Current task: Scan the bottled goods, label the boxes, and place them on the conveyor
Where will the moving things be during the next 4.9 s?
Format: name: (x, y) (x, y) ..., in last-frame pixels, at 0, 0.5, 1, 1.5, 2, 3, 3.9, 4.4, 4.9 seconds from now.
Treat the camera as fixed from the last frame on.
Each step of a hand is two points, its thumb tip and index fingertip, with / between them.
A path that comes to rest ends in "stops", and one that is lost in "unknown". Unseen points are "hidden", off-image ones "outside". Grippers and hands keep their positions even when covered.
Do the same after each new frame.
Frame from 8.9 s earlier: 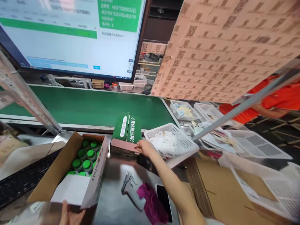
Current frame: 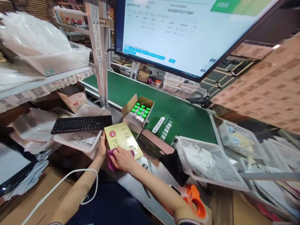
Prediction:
yellow carton: (123, 141) (122, 140) (121, 144) (119, 143) (122, 145) (122, 145) (116, 144) (120, 142) (122, 143)
purple cloth: (112, 160) (118, 158) (124, 126) (158, 184) (163, 191) stops
small utility knife: (150, 166) (150, 166) (150, 166) (150, 166) (154, 159) (138, 153) (121, 127) (130, 160) (121, 119)
left hand: (102, 135)/(107, 130) (97, 148)/(102, 145) (124, 167)/(109, 144) (113, 162)/(106, 139) (120, 165)/(110, 145) (118, 163)/(118, 152) (117, 161)/(113, 149) (116, 161)/(114, 145) (120, 165)/(129, 150)
right hand: (115, 153)/(117, 152) (117, 150)/(119, 152) (125, 125)/(127, 127) (161, 177)/(161, 179) (153, 161)/(152, 162) (140, 156)/(138, 149) (119, 126)/(119, 127) (129, 160)/(127, 161) (121, 118)/(122, 119)

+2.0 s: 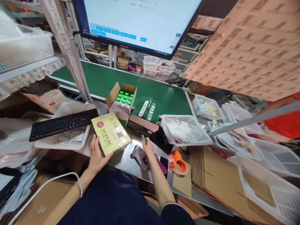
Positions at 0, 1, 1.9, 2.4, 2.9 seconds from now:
small utility knife: (143, 139) (128, 137) (107, 117) (121, 145) (106, 110)
left hand: (112, 151)/(98, 136) (110, 150)/(107, 140) (108, 149)/(103, 139) (108, 149)/(103, 135) (112, 152)/(118, 136)
right hand: (142, 141)/(142, 142) (129, 139)/(126, 134) (105, 117)/(106, 118) (120, 145)/(118, 146) (105, 108)/(106, 109)

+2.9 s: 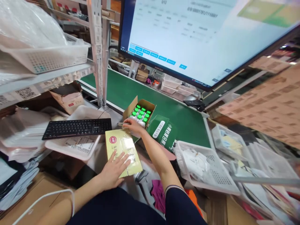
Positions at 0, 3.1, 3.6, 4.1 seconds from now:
yellow carton: (123, 153) (120, 166) stops
gray barcode scanner: (144, 184) hidden hidden (146, 173)
brown bottle with white cap: hidden (117, 143) (115, 139) (113, 149)
left hand: (121, 178)/(131, 161) (125, 152)/(121, 150) (116, 155)/(120, 151) (112, 145)/(107, 140)

